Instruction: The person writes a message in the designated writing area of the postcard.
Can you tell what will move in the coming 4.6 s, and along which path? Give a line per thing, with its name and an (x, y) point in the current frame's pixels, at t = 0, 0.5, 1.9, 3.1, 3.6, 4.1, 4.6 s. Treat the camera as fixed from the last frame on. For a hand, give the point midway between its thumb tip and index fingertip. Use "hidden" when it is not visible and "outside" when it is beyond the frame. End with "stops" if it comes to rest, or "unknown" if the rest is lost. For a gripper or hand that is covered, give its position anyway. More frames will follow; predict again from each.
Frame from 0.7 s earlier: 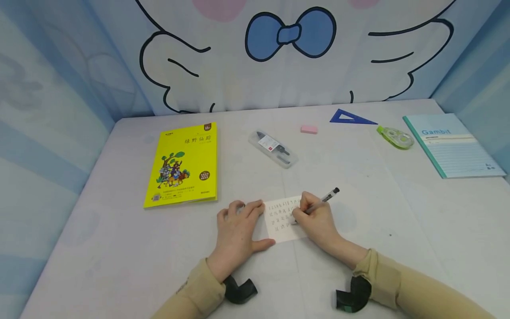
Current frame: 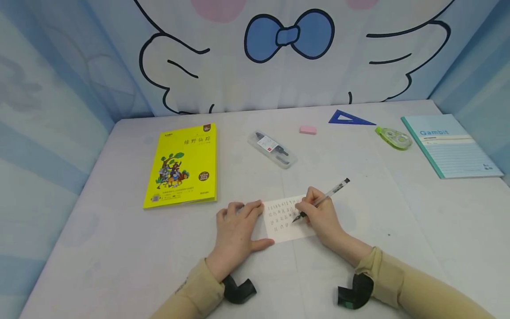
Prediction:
clear gel pen with black grip: (321, 200) (321, 200) (313, 202) (303, 206) (301, 202) (303, 225) (321, 218)
clear pen cap with black clip: hidden hidden (258, 223) (272, 226) (286, 232) (311, 260) (325, 249)
left hand: (270, 224) (269, 217) (255, 224) (276, 226) (287, 233) (295, 244) (283, 235)
right hand: (305, 206) (304, 205) (297, 199) (290, 209) (290, 209) (296, 228) (310, 212)

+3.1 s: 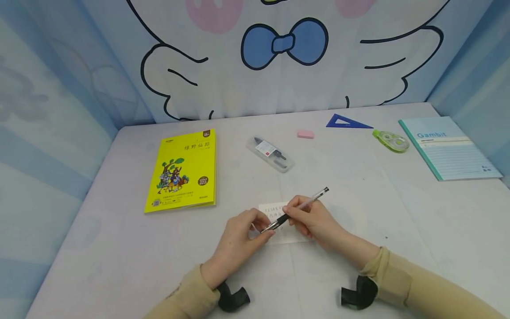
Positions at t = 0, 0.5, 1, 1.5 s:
clear gel pen with black grip: (299, 208) (297, 205) (299, 227) (318, 221)
clear pen cap with black clip: (269, 229) (282, 234) (308, 262) (322, 252)
left hand: (273, 228) (284, 235) (291, 246) (280, 238)
right hand: (287, 211) (287, 212) (293, 230) (307, 214)

